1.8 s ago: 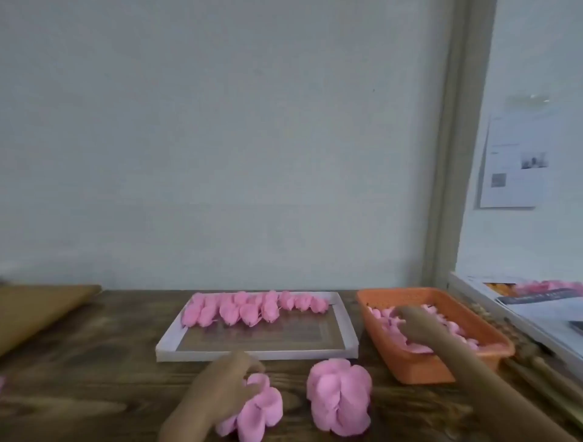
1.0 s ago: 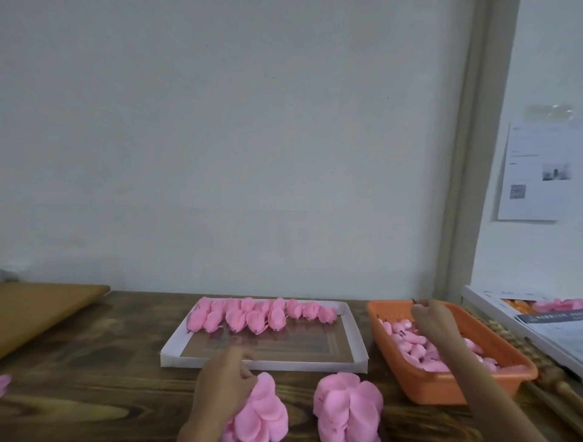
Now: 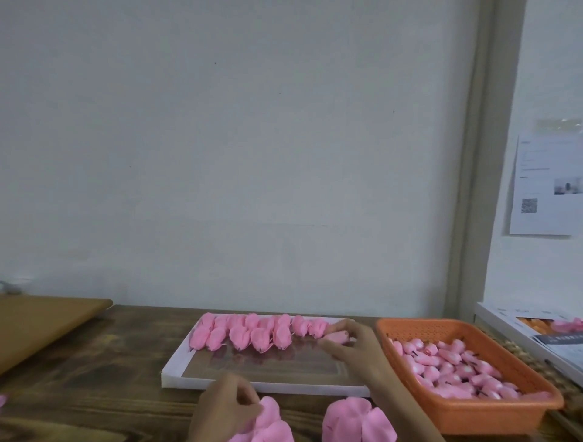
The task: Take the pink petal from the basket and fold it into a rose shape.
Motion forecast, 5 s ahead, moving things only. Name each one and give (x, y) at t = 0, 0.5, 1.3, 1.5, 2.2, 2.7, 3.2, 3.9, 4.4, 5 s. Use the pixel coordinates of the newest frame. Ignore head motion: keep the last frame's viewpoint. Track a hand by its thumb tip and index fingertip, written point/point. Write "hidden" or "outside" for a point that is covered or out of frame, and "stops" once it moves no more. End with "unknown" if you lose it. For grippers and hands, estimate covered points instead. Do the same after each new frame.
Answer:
pink foam bud: (337, 337) (304, 331) (280, 360) (281, 362) (279, 362) (292, 355) (291, 353) (280, 362) (275, 368) (273, 371)
pink five-lobed petal piece: (264, 425) (279, 368) (261, 389) (260, 389) (262, 394) (275, 395) (271, 389) (262, 381) (262, 384) (264, 386)
left hand: (260, 407)/(257, 408) (273, 346)/(275, 348) (263, 363)/(259, 365) (262, 361)/(258, 366) (269, 369)/(267, 368) (280, 387)/(279, 370) (274, 380)/(272, 374) (260, 367)/(263, 369) (263, 368)/(262, 370) (267, 368)/(267, 370)
right hand: (321, 344)/(326, 339) (295, 342)/(303, 325) (269, 373)/(277, 355) (274, 376)/(280, 357) (271, 374)/(279, 355) (279, 369)/(293, 349) (281, 367)/(290, 346) (276, 376)/(281, 355) (273, 379)/(279, 364) (269, 377)/(280, 356)

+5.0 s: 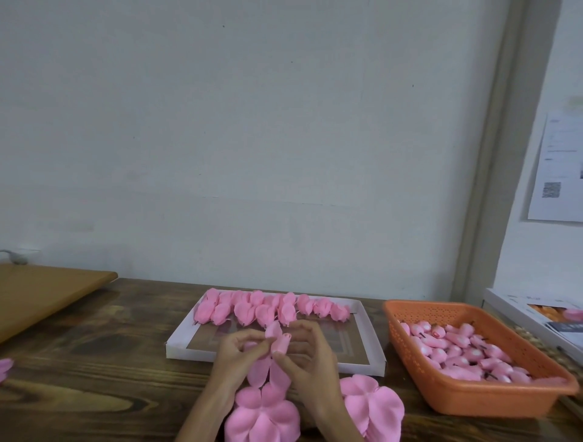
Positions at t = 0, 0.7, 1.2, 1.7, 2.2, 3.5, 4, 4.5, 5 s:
pink foam bud: (281, 344) (285, 341) (296, 335) (284, 346) (299, 336) (272, 336) (261, 333) stops
pink five-lobed petal piece: (271, 359) (276, 365) (277, 355) (276, 363) (284, 351) (269, 349) (259, 347) stops
left hand: (273, 342)/(273, 345) (280, 333)/(284, 333) (279, 340)/(274, 323) (276, 335)/(279, 337) (277, 330)/(281, 324) (269, 311)/(285, 332) unknown
right hand: (276, 350)/(288, 330) (276, 352)/(287, 324) (285, 345)/(297, 335) (273, 355)/(284, 348) (285, 347)/(299, 336) (263, 349)/(277, 336) (261, 348)/(261, 343) (261, 366)/(258, 364) (272, 385)/(254, 360)

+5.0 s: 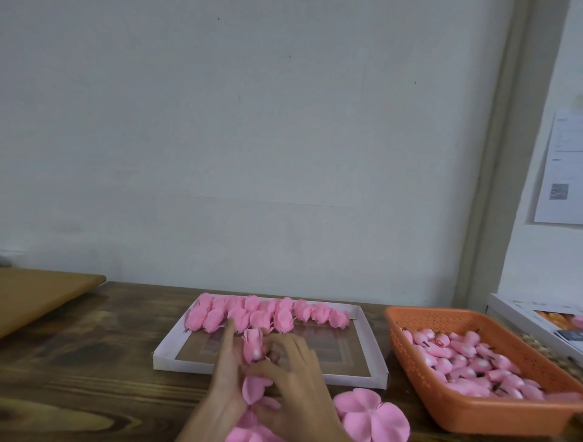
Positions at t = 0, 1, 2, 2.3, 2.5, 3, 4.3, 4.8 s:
pink foam bud: (254, 344) (259, 342) (271, 343) (269, 344) (265, 344) (262, 347) (258, 354) (260, 354)
pink five-lobed petal piece: (253, 362) (258, 351) (268, 355) (268, 355) (265, 354) (262, 357) stops
left hand: (238, 314)/(266, 341) (248, 317)/(273, 336) (259, 319)/(282, 345) (262, 322)/(281, 347) (261, 320)/(279, 340) (254, 317)/(280, 340) (252, 320)/(270, 356) (261, 321)/(273, 352)
right hand: (266, 403)/(246, 376) (260, 369)/(255, 367) (267, 360)/(272, 350) (266, 360)/(285, 340) (262, 361)/(274, 343) (280, 369)/(271, 358) (252, 386)/(263, 377) (256, 368)/(268, 352)

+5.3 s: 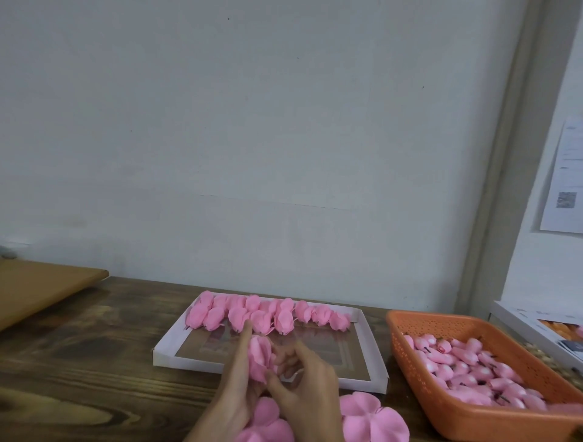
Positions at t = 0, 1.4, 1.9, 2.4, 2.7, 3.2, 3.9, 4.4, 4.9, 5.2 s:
pink foam bud: (261, 354) (269, 345) (269, 346) (273, 350) (271, 353) (267, 352) (258, 330) (244, 342) stops
pink five-lobed petal piece: (261, 359) (268, 351) (270, 349) (273, 353) (271, 355) (267, 355) (258, 331) (244, 343) stops
left hand: (254, 320)/(267, 360) (288, 334)/(291, 338) (306, 360)/(289, 357) (305, 351)/(302, 345) (302, 352)/(297, 354) (294, 354)/(289, 365) (284, 330)/(276, 346) (264, 319)/(261, 326) (262, 310)/(259, 325) (256, 306)/(253, 329)
right hand: (265, 379)/(277, 369) (289, 342)/(286, 350) (301, 336)/(287, 337) (290, 347)/(274, 341) (290, 346)/(273, 346) (284, 347)/(266, 347) (274, 348)/(269, 322) (257, 403)/(256, 393) (267, 398)/(256, 398) (266, 393)/(255, 399)

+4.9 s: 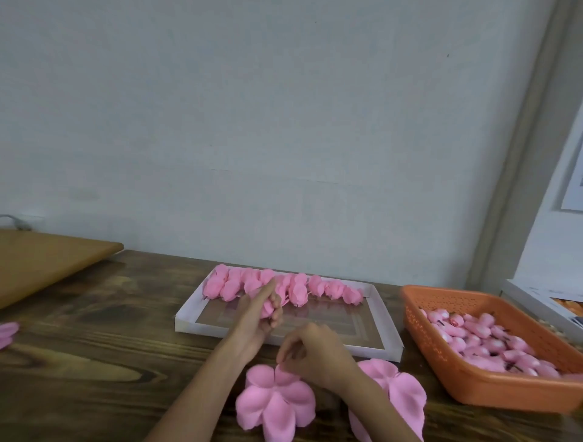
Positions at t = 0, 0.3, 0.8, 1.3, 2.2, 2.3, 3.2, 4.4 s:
pink foam bud: (267, 308) (265, 309) (264, 309) (263, 309) (263, 305) (265, 303) (266, 294) (274, 304)
pink five-lobed petal piece: (267, 309) (265, 310) (264, 310) (263, 310) (263, 306) (265, 304) (266, 295) (274, 305)
pink five-lobed petal piece: (275, 392) (275, 392) (275, 392) (273, 391) (290, 331) (294, 330) (289, 332) (288, 326)
left hand: (282, 280)/(279, 294) (277, 276)/(273, 298) (276, 276)/(270, 306) (278, 274)/(270, 304) (270, 270)/(274, 290) (270, 269)/(281, 285) (288, 275)/(295, 293) (282, 267)/(295, 281)
right hand: (288, 362)/(277, 362) (287, 358)/(276, 363) (280, 367)/(274, 358) (276, 357)/(269, 357) (292, 329)/(296, 334) (298, 322)/(305, 326) (296, 327)/(294, 334) (295, 324)/(292, 328)

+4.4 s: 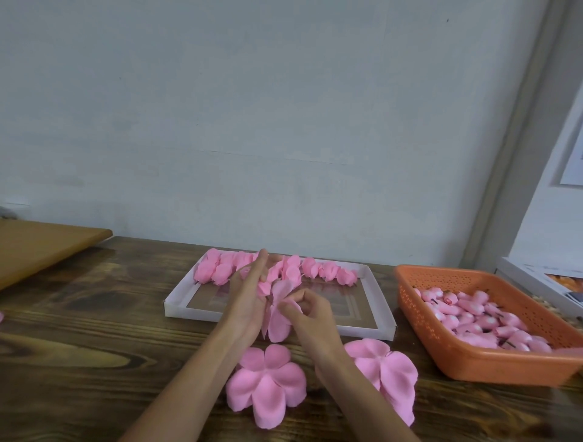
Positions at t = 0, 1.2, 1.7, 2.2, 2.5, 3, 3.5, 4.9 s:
pink foam bud: (263, 287) (259, 278) (271, 281) (280, 289) (287, 284) (303, 274) (292, 280) (315, 269)
pink five-lobed petal piece: (263, 288) (260, 280) (271, 282) (280, 291) (287, 286) (303, 276) (292, 282) (315, 270)
pink five-lobed petal piece: (279, 309) (277, 307) (280, 314) (281, 314) (285, 311) (292, 298) (289, 304) (304, 292)
left hand: (270, 249)/(285, 263) (285, 258)/(291, 267) (292, 259)/(300, 268) (280, 257)/(299, 269) (273, 252)/(298, 263) (289, 287)/(281, 270) (281, 270)/(277, 263) (301, 285)/(300, 283)
right hand: (285, 306)/(283, 311) (282, 292)/(280, 279) (287, 284)/(273, 285) (271, 303)/(269, 287) (282, 299)/(281, 280) (294, 285)/(294, 278) (287, 294)/(286, 282) (307, 279)/(312, 267)

